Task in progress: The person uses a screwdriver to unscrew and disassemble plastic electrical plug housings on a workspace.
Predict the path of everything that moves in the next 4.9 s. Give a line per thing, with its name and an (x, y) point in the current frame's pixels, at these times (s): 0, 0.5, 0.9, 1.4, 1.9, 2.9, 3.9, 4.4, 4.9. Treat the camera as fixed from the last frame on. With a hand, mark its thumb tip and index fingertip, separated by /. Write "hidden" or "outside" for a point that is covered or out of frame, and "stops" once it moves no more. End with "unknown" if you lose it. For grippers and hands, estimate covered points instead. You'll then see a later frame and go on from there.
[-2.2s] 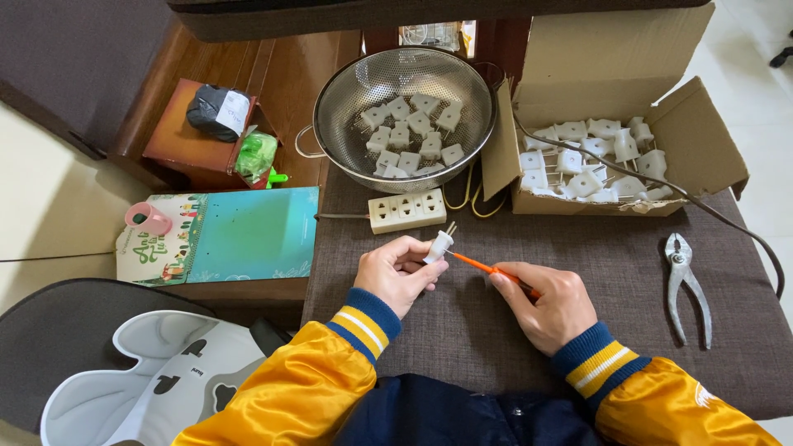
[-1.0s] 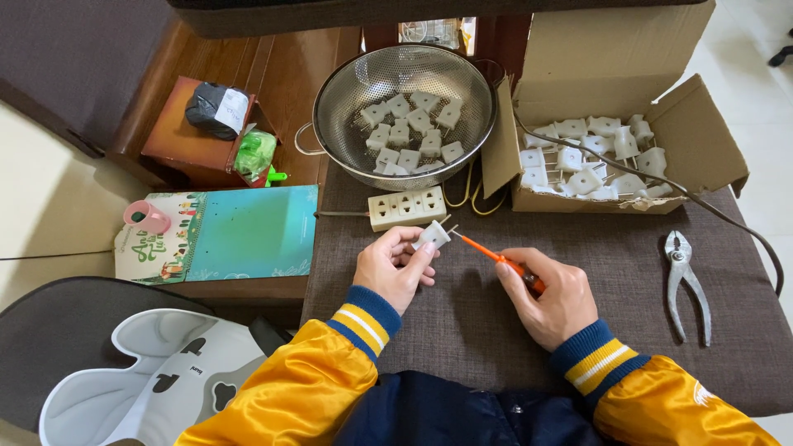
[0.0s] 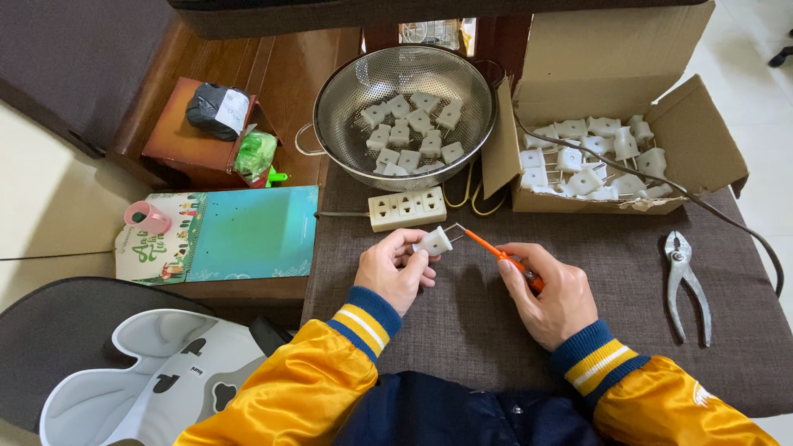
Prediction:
white two-pin plug: (434, 243) (435, 244) (435, 244) (435, 244) (435, 246) (467, 266) stops
orange screwdriver: (501, 255) (501, 254) (501, 254) (501, 254) (501, 255) (496, 238) stops
left hand: (424, 255)/(434, 242) (424, 256)/(435, 244) (425, 257)/(435, 244) (425, 257)/(434, 245) (425, 258)/(435, 245) (456, 275)/(465, 254) (451, 269)/(448, 259) stops
right hand: (503, 265)/(499, 250) (503, 265)/(500, 250) (503, 264)/(500, 249) (502, 263)/(500, 248) (502, 264)/(500, 249) (487, 278)/(483, 256) (494, 268)/(493, 264) stops

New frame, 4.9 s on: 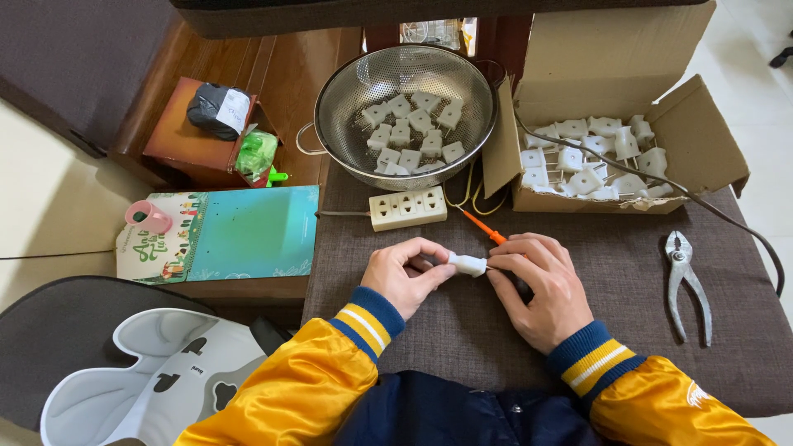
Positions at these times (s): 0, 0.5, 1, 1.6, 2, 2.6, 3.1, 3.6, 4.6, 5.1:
right hand: (490, 271)/(489, 265) (487, 273)/(489, 266) (491, 272)/(490, 266) (492, 269)/(490, 263) (504, 260)/(499, 254) (499, 264)/(495, 260) stops

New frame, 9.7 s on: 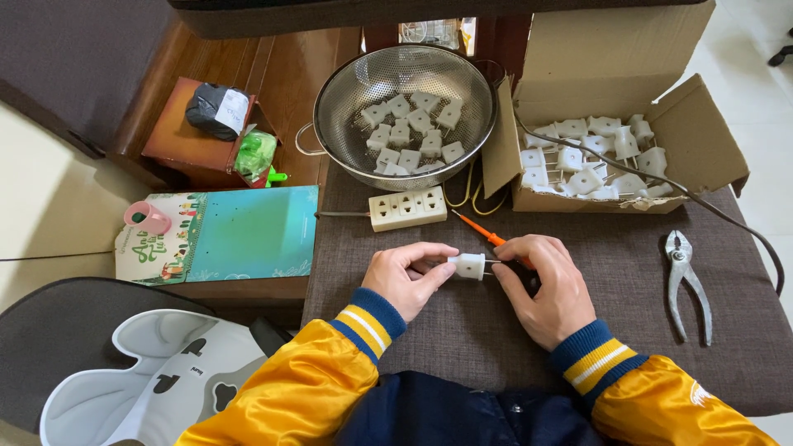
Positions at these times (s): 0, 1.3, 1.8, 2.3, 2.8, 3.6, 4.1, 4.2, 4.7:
white two-pin plug: (468, 265) (473, 267) (559, 181) (555, 159) stops
left hand: (451, 267)/(454, 252) (460, 271)/(460, 257) (442, 264)/(450, 267) (439, 261)/(446, 266) (440, 258)/(445, 265) (359, 118)/(372, 105) (392, 127)/(406, 100) (398, 129)/(406, 106) (397, 143)/(396, 125)
right hand: (496, 267)/(501, 260) (482, 283)/(486, 261) (559, 195)/(563, 192) (576, 202)/(566, 198) (512, 264)/(515, 245) (516, 262)/(519, 247) stops

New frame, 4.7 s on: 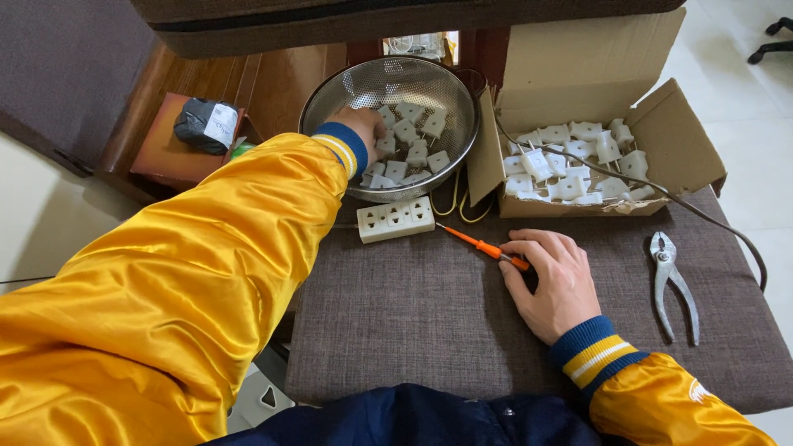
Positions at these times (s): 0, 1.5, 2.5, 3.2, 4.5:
white two-pin plug: (385, 142) (384, 106) (374, 129) (414, 249) (420, 255)
left hand: (382, 152)/(380, 135) (387, 124)/(378, 103) (393, 156)/(375, 122) (403, 247)/(420, 238) (413, 253)/(420, 235)

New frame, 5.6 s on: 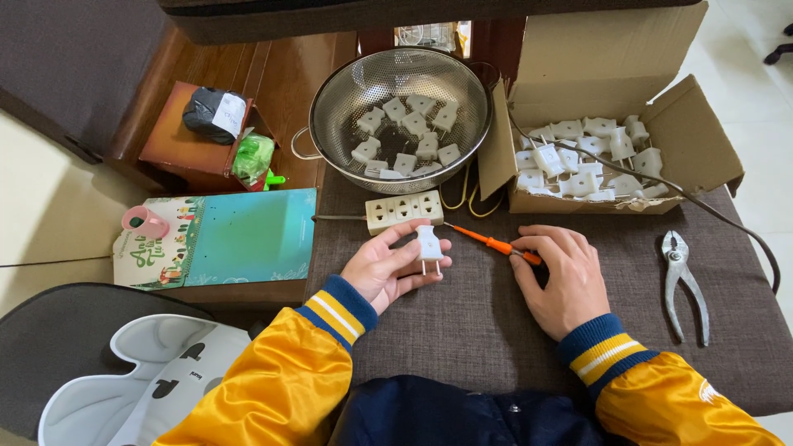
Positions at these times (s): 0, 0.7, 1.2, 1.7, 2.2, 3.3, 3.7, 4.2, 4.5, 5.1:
orange screwdriver: (498, 245) (511, 238) (498, 245) (498, 245) (497, 250) (505, 255) (507, 253) (510, 262) stops
white two-pin plug: (429, 244) (429, 244) (430, 246) (432, 244) (433, 243) (437, 248) (439, 250) stops
left hand: (420, 245)/(430, 223) (422, 246)/(431, 226) (424, 249)/(431, 230) (426, 245)/(427, 229) (428, 246)/(429, 228) (439, 255)/(434, 231) (443, 256)/(436, 234) (448, 259)/(440, 238) stops
right hand: (514, 259)/(515, 247) (536, 249)/(530, 236) (520, 253)/(512, 237) (516, 247)/(512, 234) (511, 250)/(510, 241) (525, 244)/(529, 261) (523, 250)/(522, 250) (530, 247)/(524, 235) (547, 237)/(521, 241) (528, 258)/(527, 227)

